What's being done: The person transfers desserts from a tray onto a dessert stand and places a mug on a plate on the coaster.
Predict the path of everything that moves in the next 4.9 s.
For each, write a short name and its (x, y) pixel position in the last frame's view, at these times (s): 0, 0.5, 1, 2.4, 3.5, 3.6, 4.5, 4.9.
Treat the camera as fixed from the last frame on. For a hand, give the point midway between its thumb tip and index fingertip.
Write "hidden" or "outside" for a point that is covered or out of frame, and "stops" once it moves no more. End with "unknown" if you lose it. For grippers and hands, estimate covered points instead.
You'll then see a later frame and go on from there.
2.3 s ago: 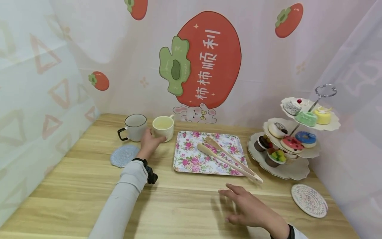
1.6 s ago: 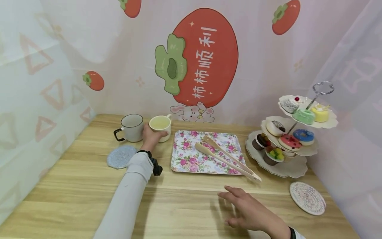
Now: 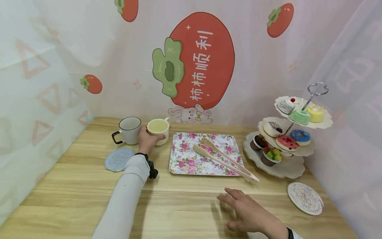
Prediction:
cream yellow mug: (158, 131) (161, 131) (167, 137) (186, 168) (201, 192) (203, 193) (204, 195) (206, 195)
left hand: (153, 131) (156, 130) (163, 136) (182, 168) (196, 190) (197, 192) stops
right hand: (218, 213) (217, 212) (217, 207) (219, 189) (223, 190) (224, 192) (225, 194) (227, 195)

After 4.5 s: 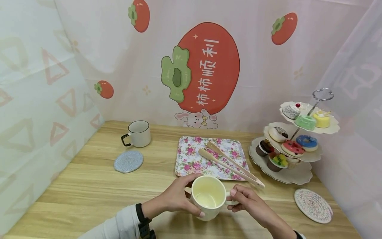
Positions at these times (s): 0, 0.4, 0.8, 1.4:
cream yellow mug: (209, 197) (211, 197) (220, 196) (238, 194)
left hand: (203, 196) (204, 195) (196, 192) (189, 193)
right hand: (230, 197) (231, 198) (241, 198) (258, 199)

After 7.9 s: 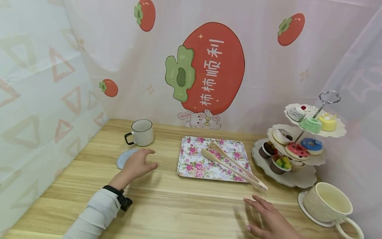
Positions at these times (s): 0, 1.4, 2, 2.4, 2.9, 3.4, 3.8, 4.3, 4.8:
left hand: (152, 159) (134, 143) (127, 138) (125, 139) (127, 154) (129, 156) (131, 158) (133, 158) (134, 160)

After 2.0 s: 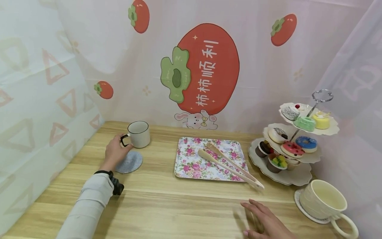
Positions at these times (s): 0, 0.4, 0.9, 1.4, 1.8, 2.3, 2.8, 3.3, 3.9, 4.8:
round blue coaster: (129, 162) (129, 162) (129, 162) (129, 162) (130, 161) (129, 162) (130, 163) (131, 168) (136, 176) (151, 187)
left hand: (123, 140) (121, 141) (124, 156) (126, 159) (127, 160) (130, 160) (130, 163) (132, 168) (138, 177) (153, 192)

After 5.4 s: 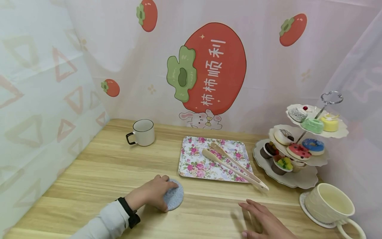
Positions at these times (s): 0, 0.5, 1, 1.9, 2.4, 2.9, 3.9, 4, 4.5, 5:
round blue coaster: (169, 195) (179, 201) (188, 206) (207, 214) (209, 214) (208, 214) (207, 214) (207, 214) (209, 215) (223, 216)
left hand: (169, 200) (180, 207) (191, 213) (209, 222) (208, 221) (185, 207) (165, 195) stops
right hand: (238, 218) (236, 220) (234, 221) (230, 223) (229, 223) (215, 224) (192, 222) (192, 222) (194, 223) (208, 223)

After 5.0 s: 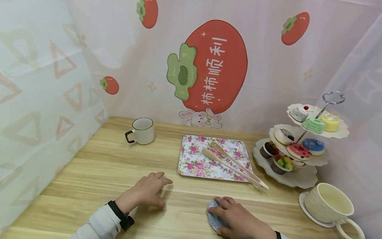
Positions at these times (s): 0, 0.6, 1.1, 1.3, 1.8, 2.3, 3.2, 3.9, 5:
round blue coaster: (223, 215) (241, 216) (254, 217) (258, 217) (272, 217) (284, 218) (289, 216) (292, 215) (292, 215)
left hand: (166, 195) (168, 196) (169, 196) (169, 196) (170, 197) (170, 197) (169, 196) (168, 191) (165, 167)
right hand: (208, 222) (225, 219) (238, 219) (243, 219) (257, 219) (270, 217) (275, 212) (253, 211) (228, 216)

